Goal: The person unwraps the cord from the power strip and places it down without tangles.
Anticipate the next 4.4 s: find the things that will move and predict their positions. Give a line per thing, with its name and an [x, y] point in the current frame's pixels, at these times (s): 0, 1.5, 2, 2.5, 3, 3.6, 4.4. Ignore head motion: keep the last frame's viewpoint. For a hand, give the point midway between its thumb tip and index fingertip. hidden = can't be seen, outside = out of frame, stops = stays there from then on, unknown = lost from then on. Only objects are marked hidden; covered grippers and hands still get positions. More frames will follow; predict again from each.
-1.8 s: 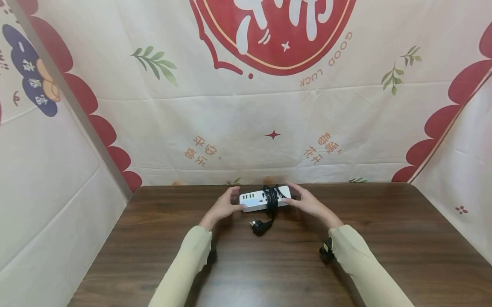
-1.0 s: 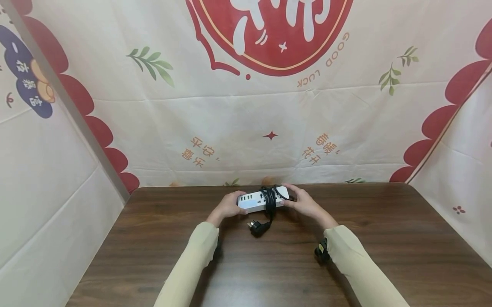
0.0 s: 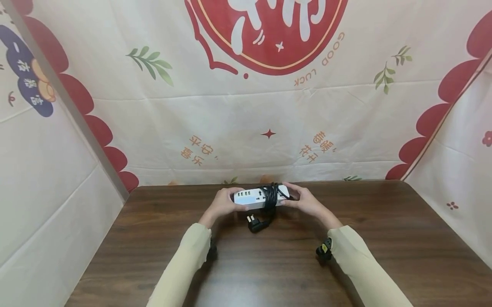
right hand: [290, 192] [293, 186] [300, 181] [311, 177] [324, 177] [338, 179] [364, 181]

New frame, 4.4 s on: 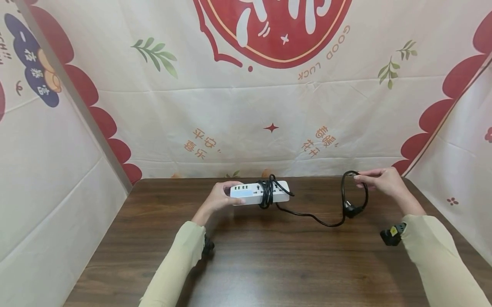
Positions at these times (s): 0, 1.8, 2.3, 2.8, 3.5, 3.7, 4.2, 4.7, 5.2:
right hand: [365, 176] [398, 177] [398, 177] [398, 177] [377, 172] [369, 171] [347, 171] [319, 172] [305, 175]

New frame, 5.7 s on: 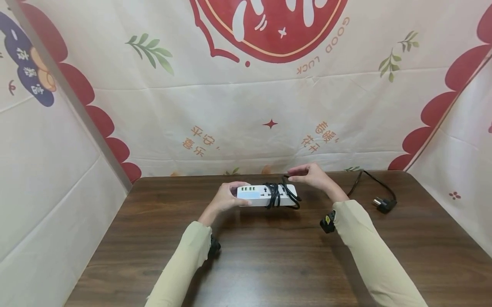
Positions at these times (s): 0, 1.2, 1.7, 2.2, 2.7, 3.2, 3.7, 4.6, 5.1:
right hand: [296, 175] [291, 181] [295, 174] [301, 171] [309, 176] [315, 183] [318, 188] stops

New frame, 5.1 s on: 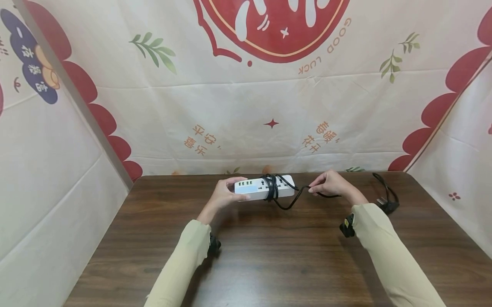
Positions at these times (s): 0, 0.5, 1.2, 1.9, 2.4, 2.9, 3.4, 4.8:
right hand: [317, 190] [320, 185] [319, 175] [321, 162] [322, 155] [325, 150] [328, 147] [342, 141]

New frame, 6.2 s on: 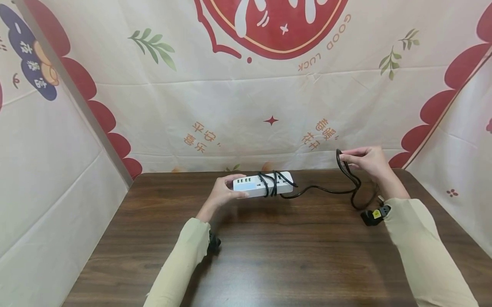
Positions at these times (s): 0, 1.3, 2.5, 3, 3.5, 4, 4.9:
right hand: [348, 154] [358, 175] [354, 172] [342, 165] [334, 155] [321, 152] [300, 173]

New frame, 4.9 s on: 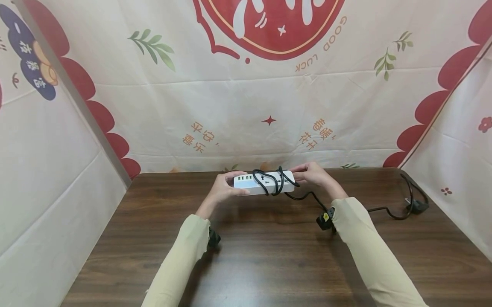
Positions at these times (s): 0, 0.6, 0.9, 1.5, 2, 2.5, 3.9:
right hand: [298, 173] [295, 187] [295, 191] [297, 184] [297, 175] [298, 172] [307, 181]

